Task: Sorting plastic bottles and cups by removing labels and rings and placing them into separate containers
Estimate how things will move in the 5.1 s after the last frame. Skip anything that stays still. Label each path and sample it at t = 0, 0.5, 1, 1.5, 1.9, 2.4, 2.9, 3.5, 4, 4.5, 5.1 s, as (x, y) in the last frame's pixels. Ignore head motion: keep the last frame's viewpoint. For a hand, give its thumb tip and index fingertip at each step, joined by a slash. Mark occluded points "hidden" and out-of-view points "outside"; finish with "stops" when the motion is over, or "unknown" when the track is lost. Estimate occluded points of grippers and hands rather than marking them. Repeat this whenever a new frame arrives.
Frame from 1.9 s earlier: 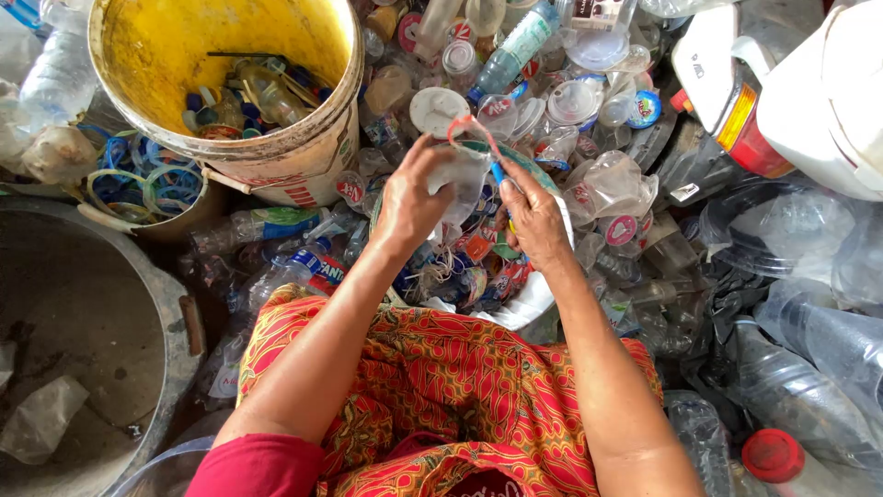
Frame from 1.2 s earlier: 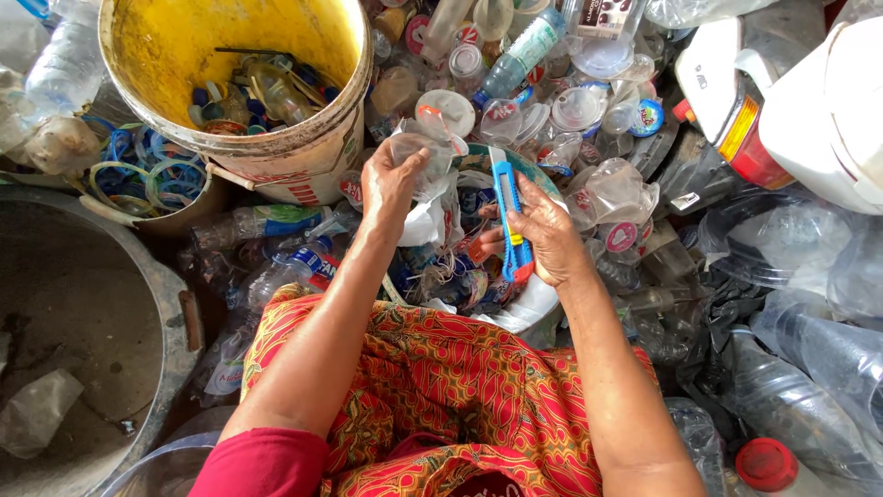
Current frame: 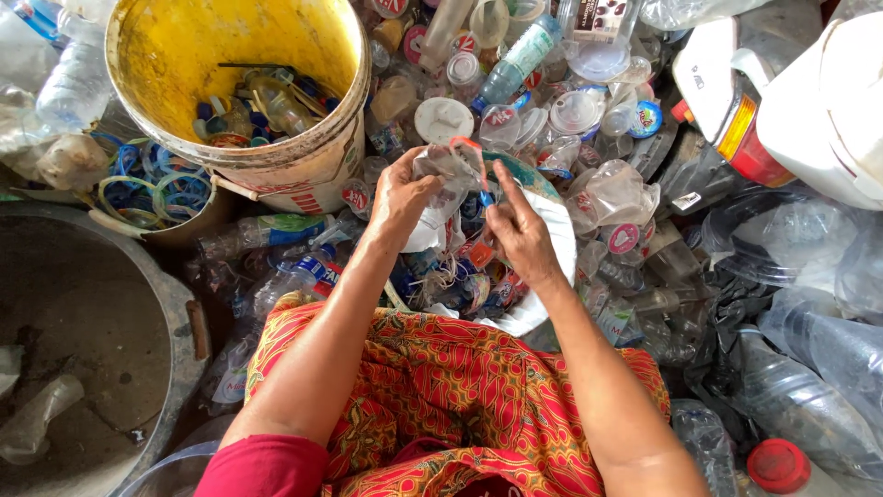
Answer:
blue utility knife: (490, 207) (499, 192) (507, 229) (509, 240) (512, 250) (525, 246) (529, 260) (523, 266) (505, 270) (465, 252) (337, 231)
clear plastic cup with orange-red rim: (450, 171) (466, 166) (462, 184) (467, 189) (465, 190) (474, 203) (473, 201) (475, 196) (466, 206) (442, 186) (305, 203)
left hand: (440, 188)/(446, 152) (453, 184)/(465, 154) (463, 205)/(460, 192) (464, 194)/(464, 192) (464, 194)/(466, 200) (481, 213)/(476, 202) (482, 212)/(472, 215) (473, 203)/(470, 209) (469, 208)/(473, 215) (436, 179)/(428, 181) (296, 176)/(295, 176)
right hand: (490, 210)/(500, 164) (501, 191)/(498, 176) (498, 191)/(492, 180) (499, 205)/(493, 185) (502, 212)/(492, 188) (515, 207)/(502, 188) (519, 223)/(499, 199) (510, 231)/(495, 209) (493, 225)/(488, 203) (456, 205)/(453, 181) (341, 192)/(327, 160)

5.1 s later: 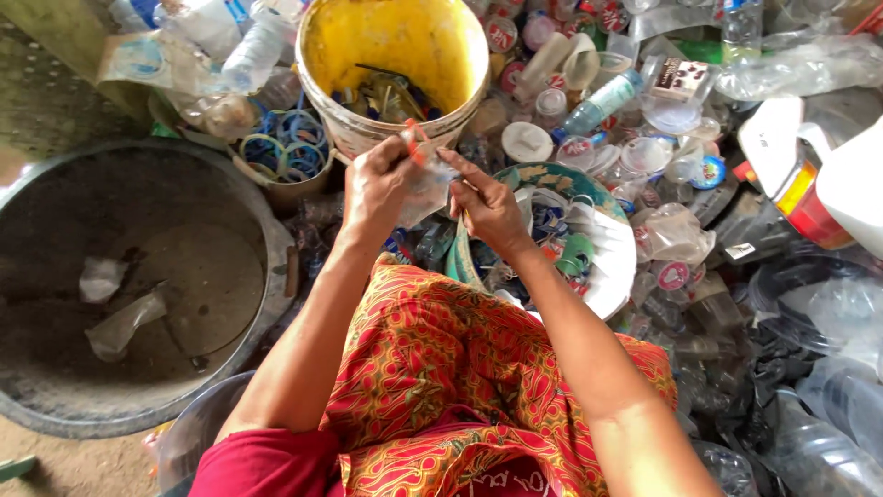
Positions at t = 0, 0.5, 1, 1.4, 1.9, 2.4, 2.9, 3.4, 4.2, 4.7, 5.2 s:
blue utility knife: (431, 220) (338, 190) (237, 129) (380, 163) (583, 142) (623, 134) (627, 205) (599, 217) (592, 232) (588, 241) (601, 222)
clear plastic cup with orange-red rim: (425, 186) (197, 261) (160, 279) (197, 261) stops
clear plastic cup with red-and-white seal: (577, 153) (577, 153) (577, 153) (577, 153) (577, 153) (568, 130) (565, 194) (548, 174) (560, 184) (572, 186) (565, 202)
left hand: (425, 162)/(421, 162) (174, 250)/(156, 225) (130, 278)/(117, 275) (287, 170)/(262, 143) (533, 192)/(533, 173) (538, 141)/(523, 139) (573, 239)/(561, 195) (550, 163)/(556, 152) (569, 174)/(563, 180) (587, 221)/(568, 160) (551, 236)/(568, 167)
right hand: (451, 184)/(445, 154) (343, 204)/(337, 197) (233, 140)/(248, 129) (360, 170)/(356, 149) (583, 163)/(584, 136) (590, 124)/(596, 125) (590, 191)/(597, 176) (592, 199)/(575, 202) (568, 212)/(562, 197) (587, 199)/(587, 194) (583, 199)/(580, 195)

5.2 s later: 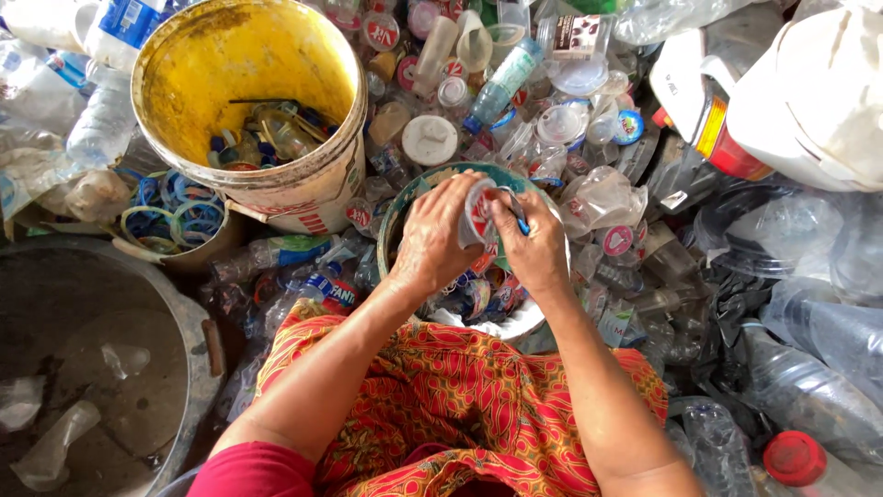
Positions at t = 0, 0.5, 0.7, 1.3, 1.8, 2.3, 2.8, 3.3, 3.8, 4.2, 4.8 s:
blue utility knife: (521, 224) (536, 236) (536, 231) (526, 236) (532, 224) hidden hidden hidden hidden hidden (393, 253)
clear plastic cup with red-and-white seal: (477, 213) (468, 201) (479, 201) (483, 198) (501, 234) (212, 283) (136, 393) (100, 434) stops
crumpled clear cup with red-and-white seal: (360, 215) (360, 215) (360, 215) (360, 215) (360, 215) (360, 215) (360, 215) (368, 204) (374, 194) (348, 219) (286, 214)
left hand: (481, 243)/(478, 170) (482, 234)/(473, 183) (493, 235)/(478, 159) (478, 228)/(479, 222) (498, 268)/(492, 261) (219, 310)/(208, 299) (128, 386)/(53, 377) (178, 331)/(131, 313) (235, 310)/(216, 282) (256, 290)/(248, 269) (330, 196)/(316, 158)
right hand: (497, 204)/(496, 198) (491, 234)/(492, 228) (497, 227)/(504, 200) (499, 200)/(504, 203) (536, 189)/(550, 197) (388, 205)/(409, 215) (287, 239)/(285, 237) (383, 209)/(397, 210) (369, 221)/(369, 206) (348, 231)/(350, 229) (350, 213)/(352, 191)

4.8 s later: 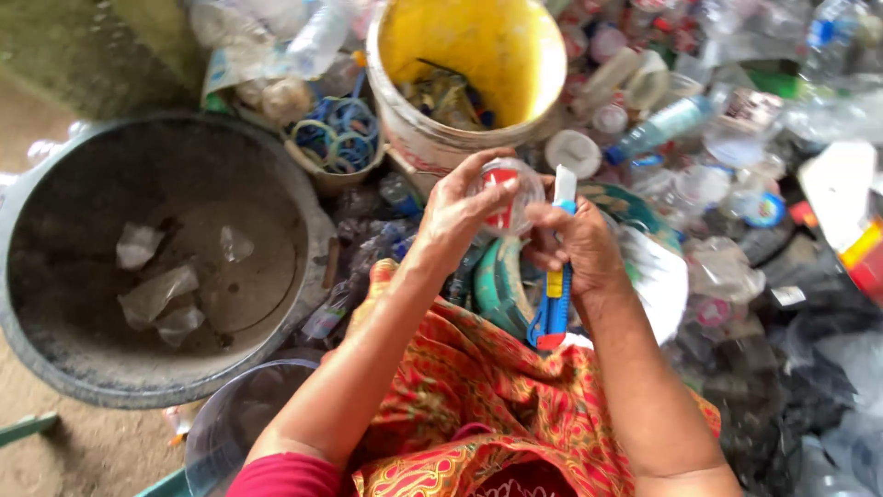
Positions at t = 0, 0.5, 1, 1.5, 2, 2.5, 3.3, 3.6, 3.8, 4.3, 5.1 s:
blue utility knife: (557, 262) (594, 232) (610, 284) (553, 167) (539, 186) (630, 247) (611, 245) (620, 251) (641, 255) (644, 258) (621, 283)
crumpled clear cup with red-and-white seal: (506, 196) (570, 230) (558, 205) (441, 157) (478, 148) (585, 228) (572, 230) (580, 232) (589, 248) (593, 242) (593, 220)
left hand: (521, 192)/(514, 155) (569, 212)/(584, 196) (556, 191)/(561, 176) (432, 140)/(427, 125) (472, 132)/(470, 108) (576, 256)/(591, 191) (558, 243)/(579, 195) (564, 240)/(593, 173) (599, 290)/(609, 219) (588, 272)/(593, 256) (588, 267)/(603, 227)
right hand: (536, 213)/(540, 194) (593, 236)/(597, 207) (585, 238)/(588, 229) (523, 133)/(534, 134) (503, 153)/(510, 133) (588, 226)/(603, 205) (575, 233)/(579, 230) (579, 245)/(586, 234) (599, 263)/(606, 256) (602, 259)/(608, 257) (638, 224)/(635, 223)

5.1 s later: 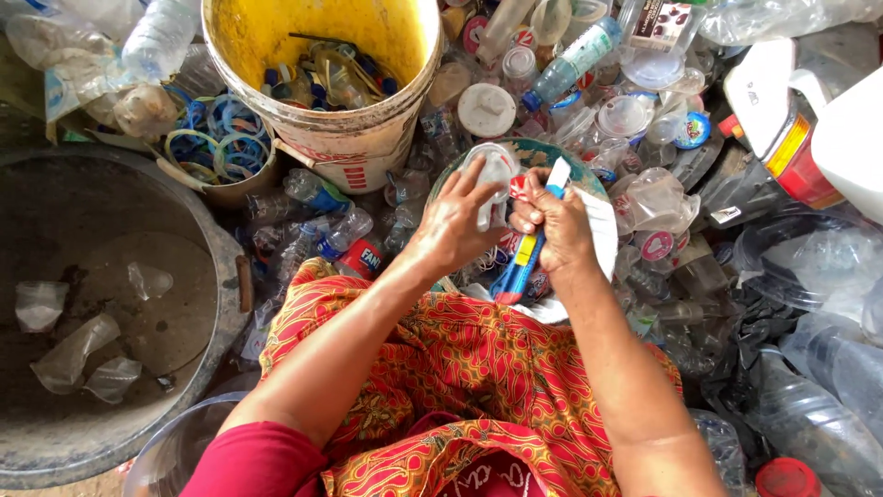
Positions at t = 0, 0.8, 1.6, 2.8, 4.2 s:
blue utility knife: (530, 242) (553, 226) (531, 238) hidden (559, 222)
crumpled clear cup with red-and-white seal: (490, 182) (489, 192) (500, 193) (478, 203) (473, 194)
left hand: (499, 231)/(504, 185) (498, 205)/(499, 207) (494, 224)/(495, 214) (473, 221)/(473, 219) (479, 214)/(472, 209)
right hand: (533, 176)/(531, 175) (585, 159)/(590, 158) (506, 199)/(509, 193) (555, 193)/(554, 183) (533, 196)/(520, 179)

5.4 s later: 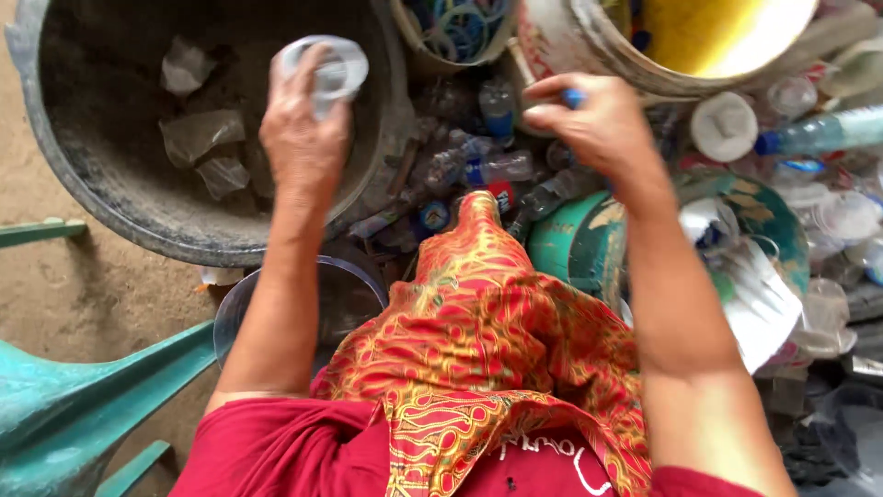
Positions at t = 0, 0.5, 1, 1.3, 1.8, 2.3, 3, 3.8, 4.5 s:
blue utility knife: (571, 98) (522, 192) (699, 174) (820, 304) (776, 340) (710, 276) (737, 262) (684, 251) (748, 278)
crumpled clear cup with red-and-white seal: (323, 72) (281, 160) stops
large clear plastic bottle: (549, 197) (463, 154) (562, 169) (636, 222) (850, 203) (739, 113) (754, 63) (776, 50) (730, 169)
left hand: (337, 100)/(326, 46) (357, 160)/(349, 122) (528, 208)/(540, 127) (638, 274)/(729, 175) outside/(877, 13) (774, 113)/(738, 82) (795, 37)/(737, 10) outside (752, 183)/(730, 138)
right hand: (536, 121)/(533, 99) (481, 192)/(480, 180) (647, 167)/(670, 162) (817, 227)/(825, 237) (816, 294)/(813, 272) (755, 217)/(724, 224) (729, 254)/(749, 242) (676, 242)/(670, 245) (706, 254)/(746, 225)

